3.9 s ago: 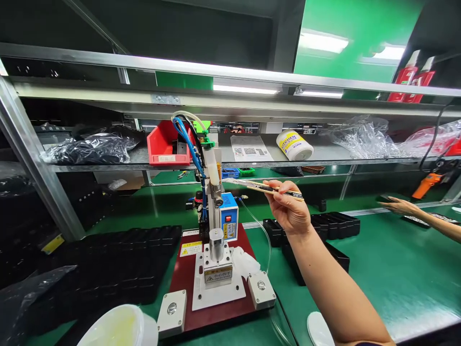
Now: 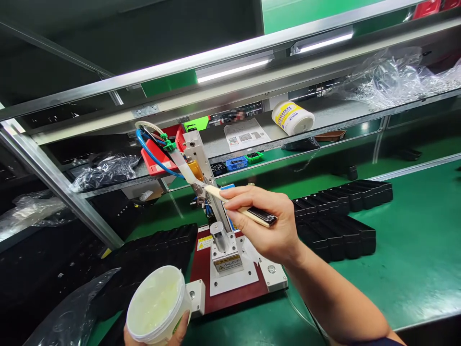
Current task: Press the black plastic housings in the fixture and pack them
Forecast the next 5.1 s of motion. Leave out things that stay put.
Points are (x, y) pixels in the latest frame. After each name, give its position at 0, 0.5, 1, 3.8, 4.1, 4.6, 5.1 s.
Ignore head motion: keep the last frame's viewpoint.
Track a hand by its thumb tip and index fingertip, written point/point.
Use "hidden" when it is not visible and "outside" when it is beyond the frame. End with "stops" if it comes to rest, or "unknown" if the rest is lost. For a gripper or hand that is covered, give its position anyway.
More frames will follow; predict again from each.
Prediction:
cream utility knife: (232, 201) (221, 229) (205, 316) outside outside outside outside
white tub of grease: hidden hidden (172, 302) outside outside outside outside
right hand: (231, 211)/(224, 215) (221, 245)/(215, 240) outside outside outside outside (331, 274)/(334, 289)

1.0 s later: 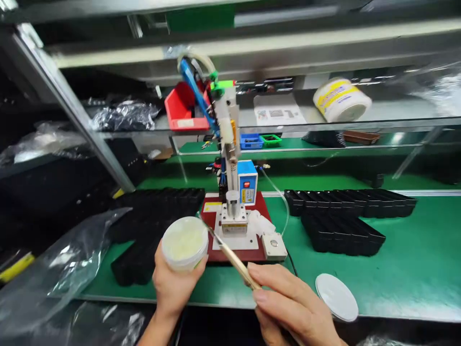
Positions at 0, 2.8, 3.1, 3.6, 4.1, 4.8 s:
cream utility knife: (236, 263) (227, 297) (225, 298) (222, 299) (219, 300) (222, 296)
white tub of grease: (185, 245) (249, 329) (247, 328) (245, 327) (242, 326) (245, 322)
left hand: (200, 251)/(164, 236) outside/(251, 299) unknown
right hand: (264, 303)/(255, 293) outside (356, 329)/(354, 333) (374, 331)/(365, 333) (329, 262)/(327, 274) (365, 331)/(361, 330)

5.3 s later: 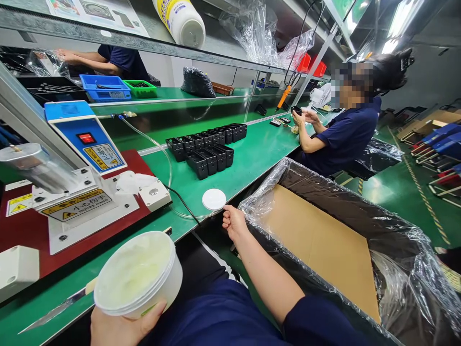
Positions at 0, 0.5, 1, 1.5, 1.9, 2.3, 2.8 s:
cream utility knife: (92, 285) (93, 284) (97, 280) (103, 276) (96, 285) (85, 297) (78, 305)
white tub of grease: (139, 277) (140, 276) (144, 272) (161, 262) (158, 263) (146, 270) (140, 277)
round white lid: (214, 199) (218, 201) (219, 200) (218, 184) (169, 242) (145, 259) (125, 282)
left hand: (154, 290)/(130, 266) (157, 287)/(139, 268) (162, 285)/(141, 258) (171, 276)/(138, 243) (172, 275)/(134, 246) (166, 277)/(114, 256) (161, 281)/(107, 263)
right hand: (224, 206)/(229, 211) (228, 207)/(234, 215) (229, 203)/(235, 210) (230, 185)/(235, 191) (198, 244)/(194, 255) (169, 277)/(163, 288) (148, 282)/(123, 283)

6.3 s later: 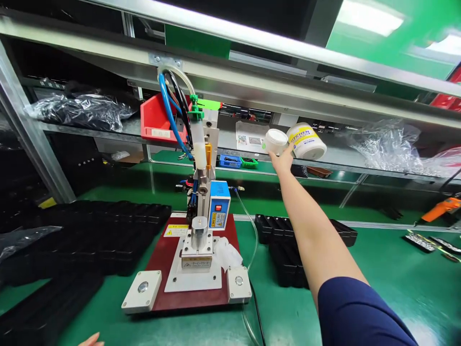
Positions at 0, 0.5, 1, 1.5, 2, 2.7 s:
cream utility knife: hidden (130, 325) (156, 317) (182, 308) (208, 303) (216, 302)
crumpled white tissue: (225, 252) (224, 250) (246, 220) (239, 245) (220, 280) (233, 265)
right hand: (270, 154)/(292, 143) (227, 251)/(226, 249) (246, 219)/(248, 224) (242, 242)/(245, 245) (218, 285)/(217, 268) (231, 260)/(239, 242)

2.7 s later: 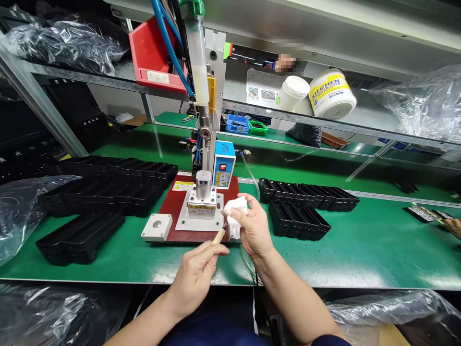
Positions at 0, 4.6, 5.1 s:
cream utility knife: (218, 237) hidden (257, 221)
crumpled white tissue: (235, 213) (278, 170) (310, 228)
right hand: (233, 206)/(243, 195) (281, 169)/(286, 166) (325, 238)/(329, 229)

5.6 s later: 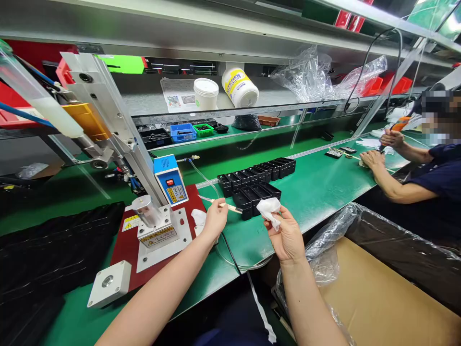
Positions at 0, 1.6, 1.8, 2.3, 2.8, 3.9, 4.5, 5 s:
cream utility knife: (223, 205) hidden hidden (248, 237) hidden hidden (231, 229) (231, 229)
crumpled white tissue: (269, 210) (322, 229) (339, 235) (319, 236) (291, 221) (243, 219) (1, 157) hidden
right hand: (271, 212)/(274, 205) (326, 234)/(325, 227) (344, 240)/(341, 230) (322, 239)/(323, 230) (293, 225)/(294, 217) (246, 225)/(241, 211) (56, 184)/outside (46, 147)/(71, 153)

